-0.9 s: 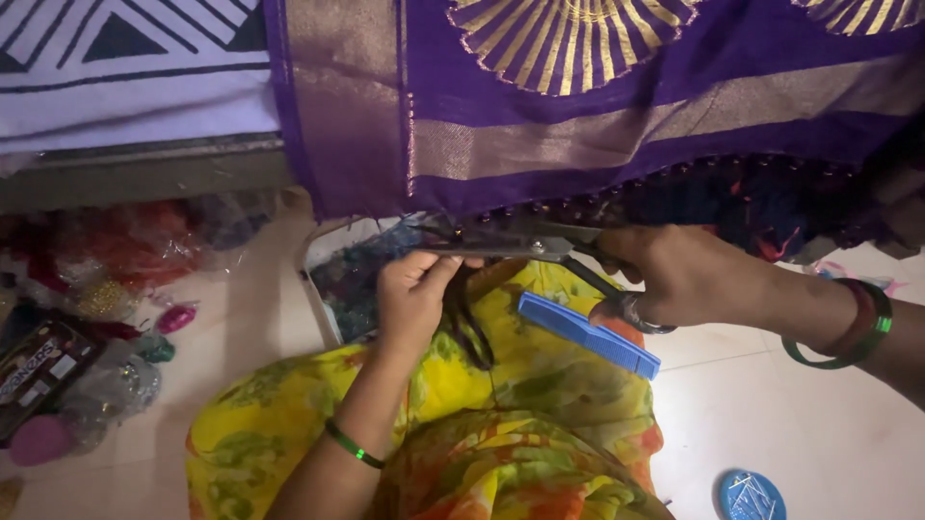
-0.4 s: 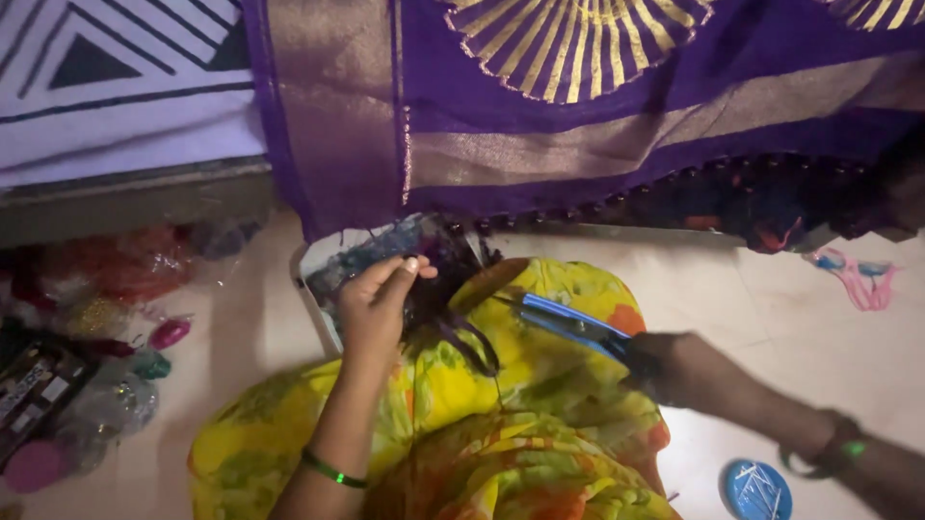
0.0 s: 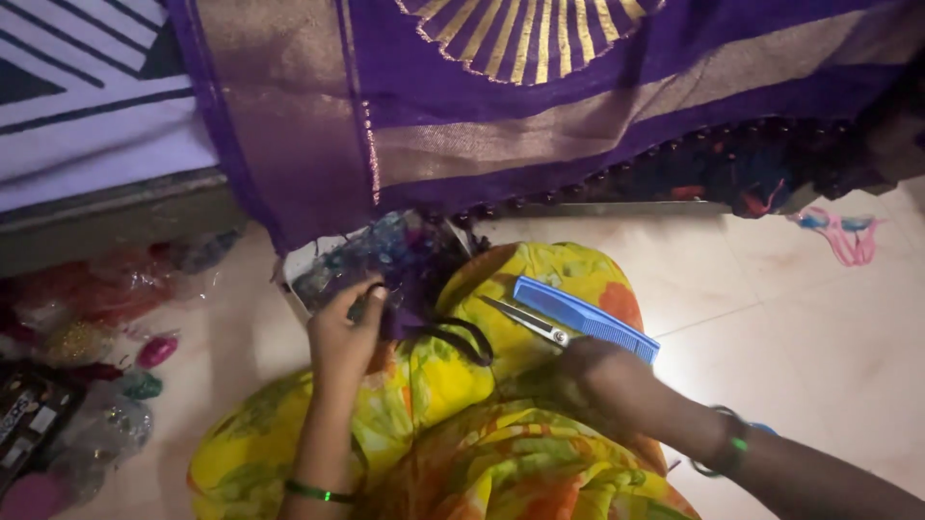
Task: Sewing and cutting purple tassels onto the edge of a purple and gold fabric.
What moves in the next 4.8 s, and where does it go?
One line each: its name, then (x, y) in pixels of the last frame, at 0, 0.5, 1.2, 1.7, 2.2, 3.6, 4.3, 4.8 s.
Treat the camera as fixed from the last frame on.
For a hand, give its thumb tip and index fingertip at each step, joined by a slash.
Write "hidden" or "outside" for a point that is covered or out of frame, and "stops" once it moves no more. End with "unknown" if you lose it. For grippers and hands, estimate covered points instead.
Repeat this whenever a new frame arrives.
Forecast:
dark purple tassel thread bundle with needle: (460, 335) (445, 334) (452, 326) (516, 307) (651, 248) (435, 292) (434, 290) (424, 295)
purple and gold fabric: (532, 101) (532, 101) (533, 103) (554, 95) (548, 115) (492, 133) (499, 129) (496, 121)
left hand: (388, 291)/(371, 271) (414, 230)/(434, 241) (437, 256)/(437, 241) (491, 342)/(466, 345) (428, 275)/(406, 242) (422, 321)/(426, 313) (426, 323)/(434, 324) (430, 323)/(436, 318)
right hand: (574, 390)/(557, 378) (503, 385)/(481, 372) (492, 318)/(492, 296) (624, 241)/(612, 238) (798, 203)/(778, 190) (489, 280)/(460, 268) (491, 271)/(462, 260) (483, 289)/(446, 272)

